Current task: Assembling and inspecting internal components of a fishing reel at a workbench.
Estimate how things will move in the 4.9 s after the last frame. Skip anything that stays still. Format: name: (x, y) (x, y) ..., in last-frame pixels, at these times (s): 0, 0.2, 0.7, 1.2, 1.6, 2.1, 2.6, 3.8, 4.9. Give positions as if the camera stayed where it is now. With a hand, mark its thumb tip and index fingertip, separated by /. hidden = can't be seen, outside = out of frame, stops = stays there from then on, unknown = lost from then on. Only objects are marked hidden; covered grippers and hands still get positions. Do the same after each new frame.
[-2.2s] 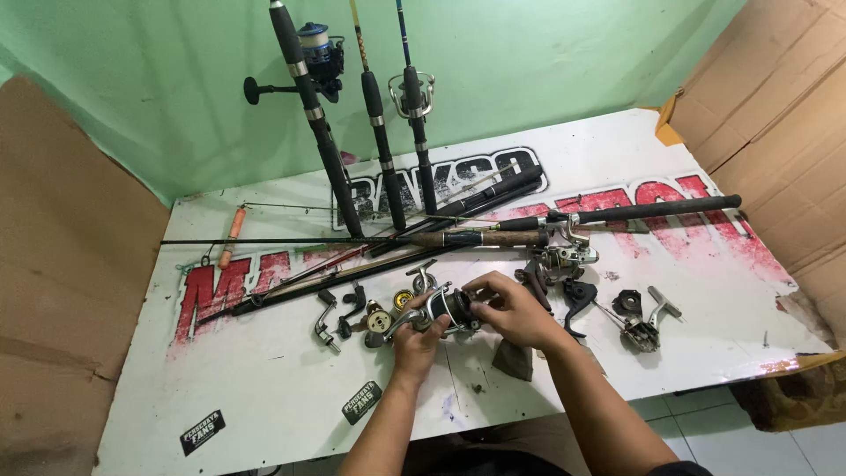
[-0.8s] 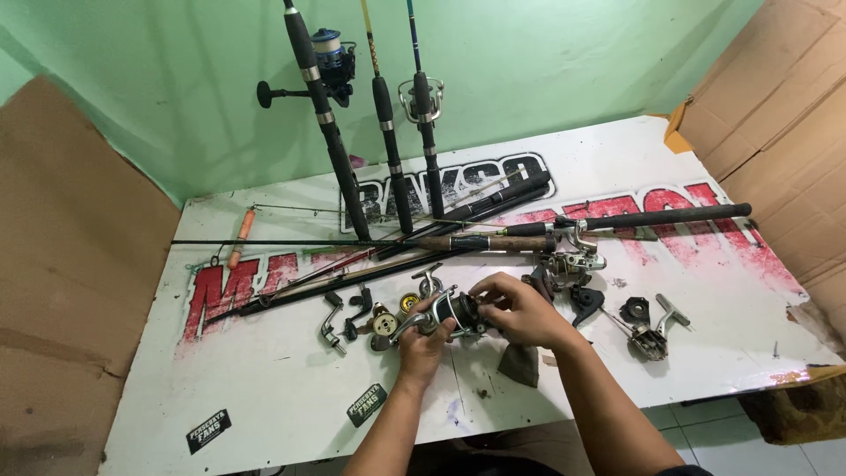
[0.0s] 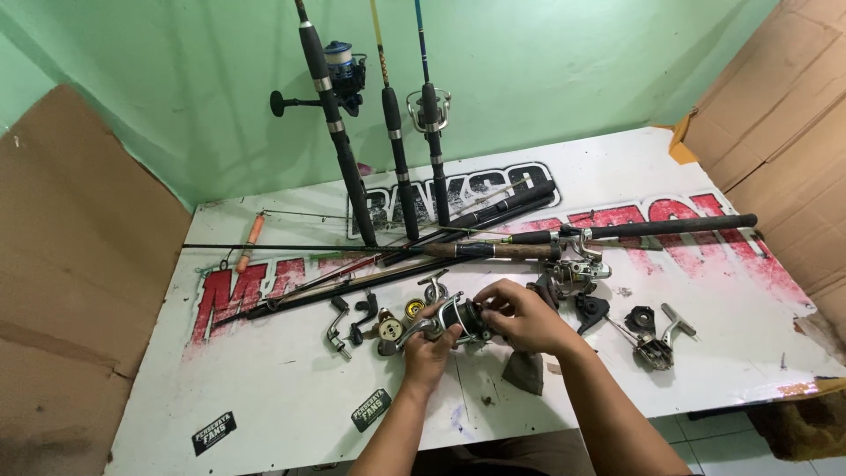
right hand: (483, 316)/(477, 301) (484, 308)/(480, 299) (484, 311)/(478, 297) (479, 315)/(475, 289) (480, 310)/(477, 299) (479, 308)/(475, 299) (479, 312)/(475, 287) (480, 313)/(476, 300) (495, 291)/(495, 272)

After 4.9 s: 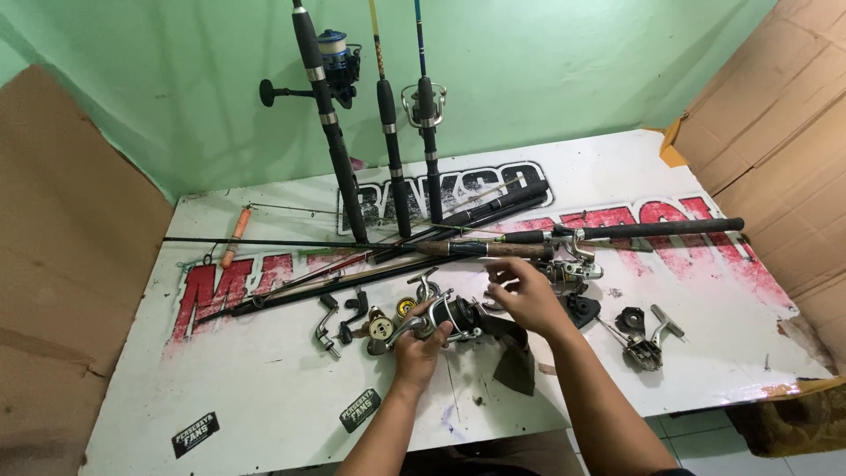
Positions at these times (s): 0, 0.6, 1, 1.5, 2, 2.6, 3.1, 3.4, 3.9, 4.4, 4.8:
black and silver reel spool: (461, 315) (460, 311) (460, 310) (457, 310) (470, 311) (506, 280) (458, 289) (463, 281) stops
left hand: (448, 324)/(436, 303) (446, 322)/(435, 302) (445, 321)/(434, 301) (440, 325)/(433, 302) (445, 338)/(437, 309) (428, 336)/(426, 309) (438, 336)/(430, 303) (434, 338)/(432, 314) (438, 347)/(431, 318) (442, 342)/(434, 321) (438, 339)/(433, 316)
right hand: (489, 287)/(489, 267) (472, 287)/(474, 275) (474, 291)/(475, 282) (465, 326)/(464, 296) (466, 331)/(465, 302) (501, 298)/(515, 265) (459, 312)/(460, 274) (474, 313)/(467, 297) (452, 337)/(452, 313) (454, 333)/(458, 308) (448, 333)/(459, 301)

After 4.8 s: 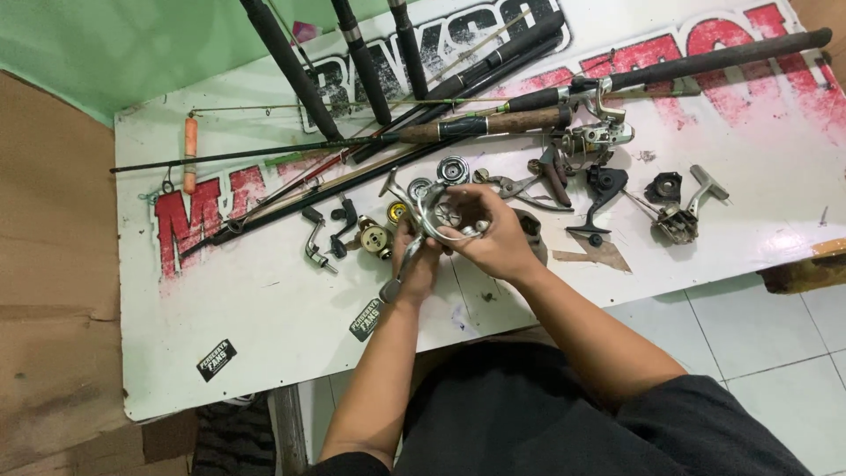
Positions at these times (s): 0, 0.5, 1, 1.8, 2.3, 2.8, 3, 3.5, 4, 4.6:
silver reel rotor with bail: (451, 216) (450, 214) (517, 137) (490, 170) stops
gray piece of sandpaper: (533, 238) (533, 238) (533, 238) (533, 238) (487, 189) (453, 199) (451, 195) (454, 198) (450, 204) (453, 207)
left hand: (431, 239)/(426, 208) (434, 238)/(430, 213) (431, 238)/(425, 215) (417, 232)/(414, 214) (435, 232)/(422, 215) stops
right hand: (441, 233)/(451, 192) (442, 226)/(450, 198) (501, 151)/(517, 123) (514, 191)/(522, 168) (492, 196)/(495, 186) (462, 209)/(456, 191) (464, 209)/(460, 195) stops

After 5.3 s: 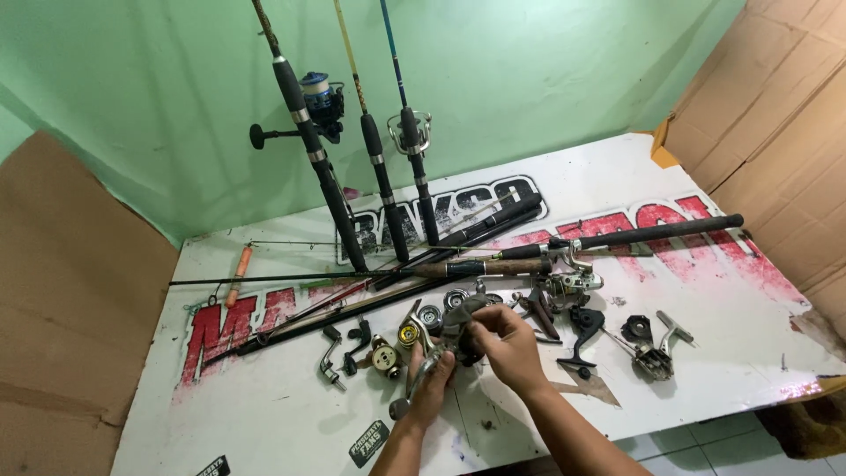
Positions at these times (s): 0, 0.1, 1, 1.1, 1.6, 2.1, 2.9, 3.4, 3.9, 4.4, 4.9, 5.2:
silver fishing reel body with crank: (435, 349) (433, 346) (436, 353) (437, 350) (438, 362) (440, 362) (433, 366) (432, 363) (431, 360) (435, 369) stops
gray piece of sandpaper: (463, 317) (459, 313) (461, 318) (459, 316) (462, 324) (464, 323) (451, 336) (450, 339) (450, 340) (459, 346) (457, 349) (459, 355)
left hand: (450, 354)/(445, 341) (445, 353)/(442, 345) (449, 355)/(443, 342) (449, 352)/(441, 339) (453, 363)/(442, 352) (456, 365)/(442, 353) (452, 368)/(436, 346) (450, 364)/(441, 348) (440, 363)/(439, 349) (437, 367)/(441, 363) (438, 368)/(442, 364) (437, 376)/(442, 370)
right hand: (469, 330)/(470, 325) (468, 330)/(469, 324) (469, 330)/(472, 324) (469, 332)/(471, 326) (470, 343)/(473, 336) (469, 343)/(469, 336) (462, 354)/(460, 341) (467, 358)/(463, 346) (466, 357)/(463, 341) (465, 368)/(465, 359) stops

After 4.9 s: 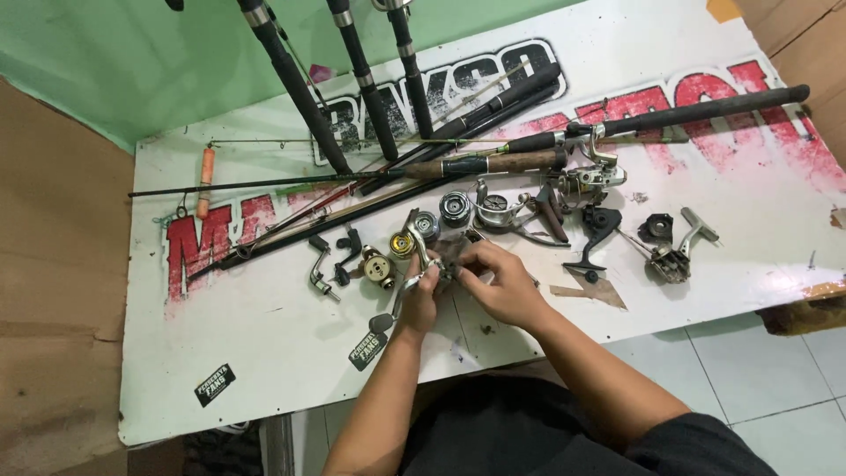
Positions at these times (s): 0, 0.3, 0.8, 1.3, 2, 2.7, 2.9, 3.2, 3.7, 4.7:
gray piece of sandpaper: (452, 251) (454, 258) (457, 245) (455, 244) (448, 248) (446, 251) (447, 245) (452, 242) (459, 243) (450, 276)
left hand: (433, 268)/(438, 261) (433, 273)/(439, 266) (432, 271)/(440, 267) (431, 269)/(440, 263) (427, 266)/(440, 260) (425, 266)/(436, 259) (430, 266)/(435, 263) (432, 269)/(439, 264) (438, 269)/(441, 265) (403, 266)/(429, 262)
right hand: (462, 275)/(464, 266) (463, 271)/(464, 262) (461, 266)/(461, 256) (458, 266)/(455, 258) (457, 264)/(456, 257) (453, 260)/(459, 256) (453, 255)/(455, 239) (456, 255)/(453, 249) (469, 244)/(469, 242) (450, 290)/(454, 281)

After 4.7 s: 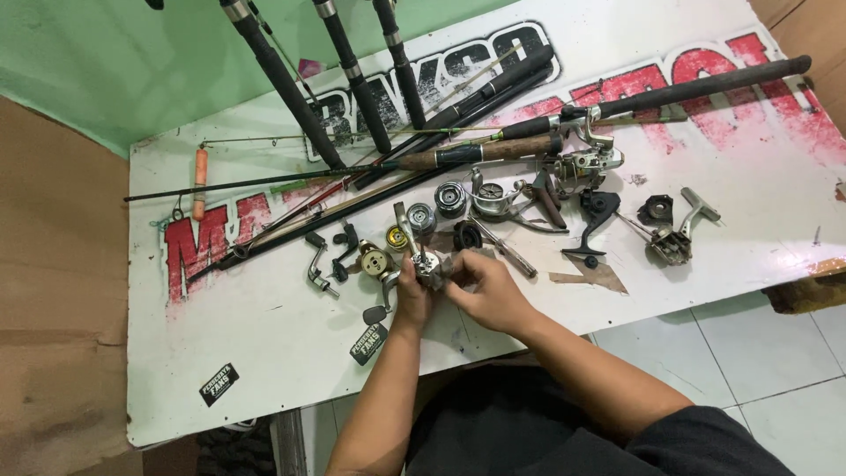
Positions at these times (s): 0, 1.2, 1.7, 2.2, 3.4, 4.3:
left hand: (402, 258)/(428, 254) (411, 261)/(440, 252) (419, 260)/(443, 258) (421, 266)/(444, 256) (420, 252)/(420, 220) (434, 254)/(434, 241)
right hand: (449, 281)/(453, 272) (451, 275)/(452, 266) (459, 270)/(459, 260) (458, 266)/(455, 260) (457, 265)/(459, 253) (465, 267)/(462, 250)

